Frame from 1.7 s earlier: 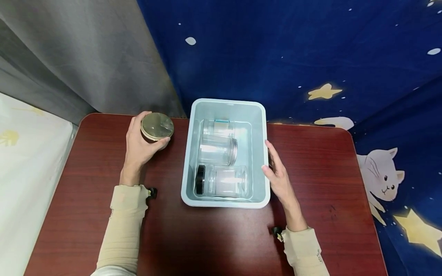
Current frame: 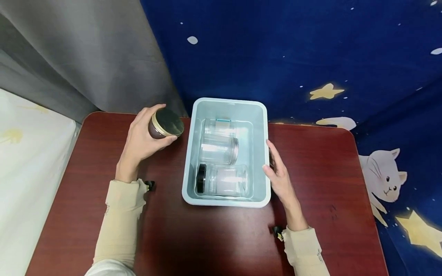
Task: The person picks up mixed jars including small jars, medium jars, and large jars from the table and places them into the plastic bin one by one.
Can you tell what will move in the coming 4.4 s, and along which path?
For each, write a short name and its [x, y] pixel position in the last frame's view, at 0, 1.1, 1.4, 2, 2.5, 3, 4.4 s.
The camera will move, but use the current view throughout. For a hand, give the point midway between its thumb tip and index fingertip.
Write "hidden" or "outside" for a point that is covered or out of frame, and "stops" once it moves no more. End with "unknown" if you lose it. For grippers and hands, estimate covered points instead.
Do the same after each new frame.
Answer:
clear jar with gold lid: [164, 124] [178, 113] [184, 113] [199, 109] [216, 110] [223, 117] [225, 121]
left hand: [166, 121] [178, 111] [186, 111] [202, 109] [222, 112] [227, 118] [232, 123]

